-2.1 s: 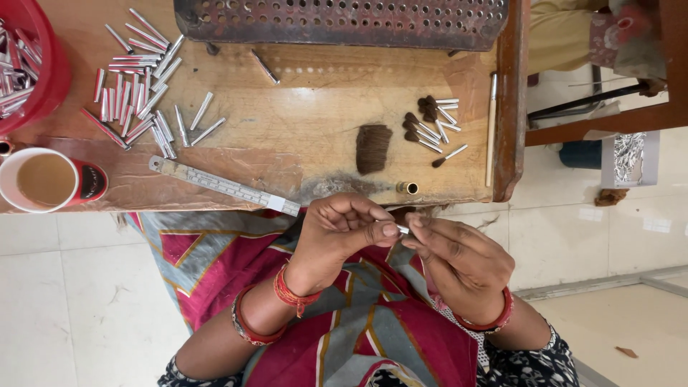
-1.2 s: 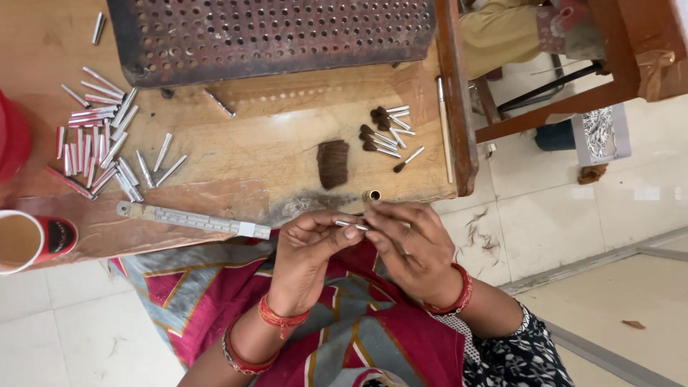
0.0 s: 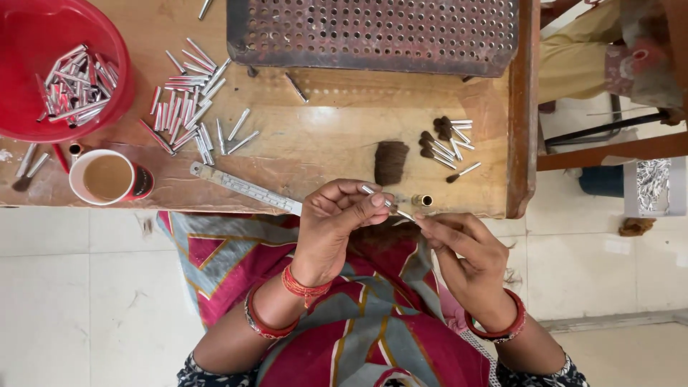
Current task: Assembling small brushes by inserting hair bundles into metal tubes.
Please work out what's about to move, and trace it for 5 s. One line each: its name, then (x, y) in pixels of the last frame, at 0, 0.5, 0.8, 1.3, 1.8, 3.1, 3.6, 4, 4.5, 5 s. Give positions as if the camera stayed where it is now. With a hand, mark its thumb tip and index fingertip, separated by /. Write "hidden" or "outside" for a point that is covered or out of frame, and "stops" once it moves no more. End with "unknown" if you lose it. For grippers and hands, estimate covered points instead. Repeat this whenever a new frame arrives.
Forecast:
silver metal tube: (376, 197) (389, 206) (378, 187) (401, 217) (403, 224) (339, 179) (333, 184) stops
small brown hair bundle: (393, 209) (380, 190) (371, 179) (408, 210) hidden (384, 205) (380, 214) (383, 227) (414, 245) (422, 215)
long wooden-handled brush: (432, 229) (432, 236) (444, 228) (492, 166) stops
left hand: (374, 200)/(375, 189) (389, 214)/(386, 202) (381, 198)/(378, 186) (402, 224)/(400, 211) (405, 232)/(402, 220) (333, 189)/(336, 177) (357, 215)/(351, 207) (376, 236)/(379, 221) (403, 245)/(404, 246) (409, 223)/(405, 210)
right hand: (436, 235)/(423, 216) (429, 239)/(422, 218) (438, 232)/(431, 209) (429, 212)/(433, 196) (413, 220)/(416, 216) (399, 221)/(392, 194) (402, 230)/(389, 209) (395, 237)/(394, 227) (407, 259)/(413, 234) (443, 221)/(445, 216)

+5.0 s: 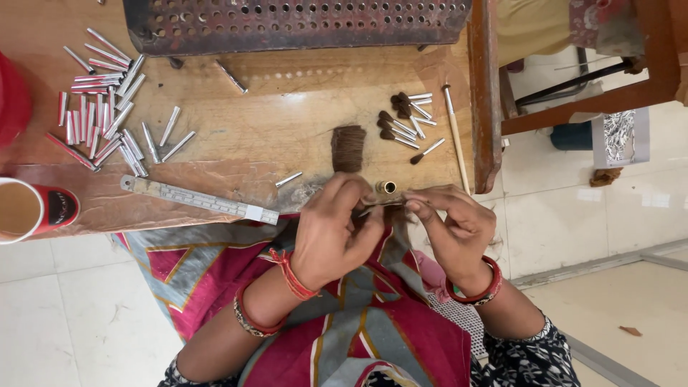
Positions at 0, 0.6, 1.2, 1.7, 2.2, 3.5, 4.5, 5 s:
small brown hair bundle: (389, 201) (394, 193) (398, 191) (402, 190) (396, 188) (394, 208) (398, 235) (381, 239)
small brass cylinder mould: (387, 187) (387, 187) (392, 196) (402, 191) (397, 190) (388, 186) stops
left hand: (376, 210)/(370, 197) (381, 203)/(391, 183) (383, 206)/(384, 160) (388, 210)/(388, 172) (392, 200)/(386, 185) (381, 220)/(393, 217) (382, 234)/(381, 236) (375, 243)/(380, 242)
right hand: (412, 205)/(413, 199) (404, 201)/(403, 184) (393, 221)/(396, 185) (400, 198)/(406, 179) (399, 202)/(400, 184) (410, 213)/(408, 208) (400, 245)/(396, 214) (401, 247)/(387, 235)

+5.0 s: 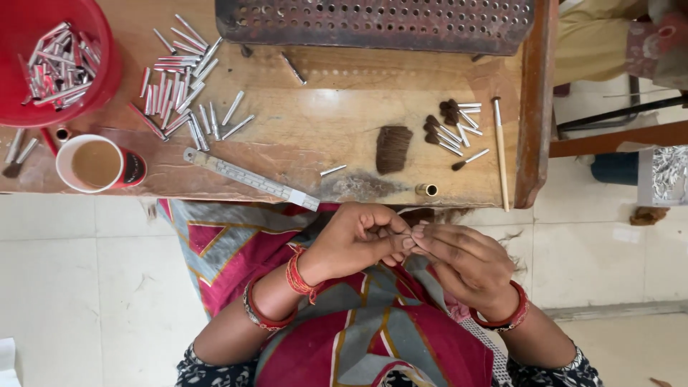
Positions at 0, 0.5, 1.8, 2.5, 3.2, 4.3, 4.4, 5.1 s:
silver metal tube: (332, 170) (357, 177) (405, 227) (407, 225) (410, 225) (392, 213) (384, 205) (379, 187)
small brown hair bundle: (413, 238) hidden (416, 232) (419, 230) (422, 228) (421, 223) (415, 215) (399, 201)
long wooden-handled brush: (502, 154) (502, 154) (502, 154) (502, 154) (502, 154) (502, 154) (497, 154) (450, 232)
left hand: (406, 241)/(411, 242) (344, 182)/(347, 175) (393, 216)/(395, 210) (394, 216)/(393, 209) (393, 219)/(396, 210) (395, 217)/(397, 205) (387, 203)/(393, 197) (379, 191)/(385, 173)
right hand: (432, 248)/(421, 234) (427, 237)/(426, 225) (420, 235)/(421, 221) (418, 236)/(415, 212) (426, 240)/(428, 214) (461, 192)/(471, 176) (494, 159)/(506, 140) (442, 228)/(436, 207)

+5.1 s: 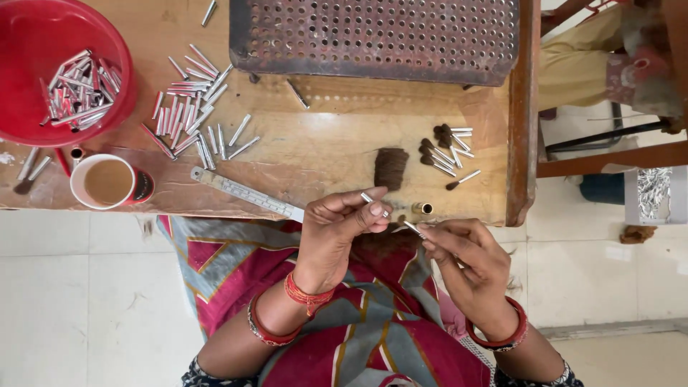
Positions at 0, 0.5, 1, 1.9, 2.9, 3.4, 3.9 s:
silver metal tube: (374, 204) (392, 215) (394, 208) (403, 221) (388, 235) (336, 227) (330, 228)
small brown hair bundle: (393, 217) (396, 208) (399, 200) hidden (391, 221) (325, 224) (320, 223)
long wooden-handled brush: (443, 247) (438, 249) (493, 167) (492, 160) stops
left hand: (374, 208)/(380, 191) (393, 221)/(390, 214) (390, 215)/(393, 204) (401, 232)/(401, 222) (376, 280)/(384, 266) (296, 232)/(290, 211) (293, 233)/(296, 211)
right hand: (435, 243)/(428, 224) (424, 246)/(418, 227) (499, 183)/(503, 156) (415, 222)/(414, 216) (392, 242)/(393, 237) (348, 237)/(340, 223) (344, 239)/(335, 224)

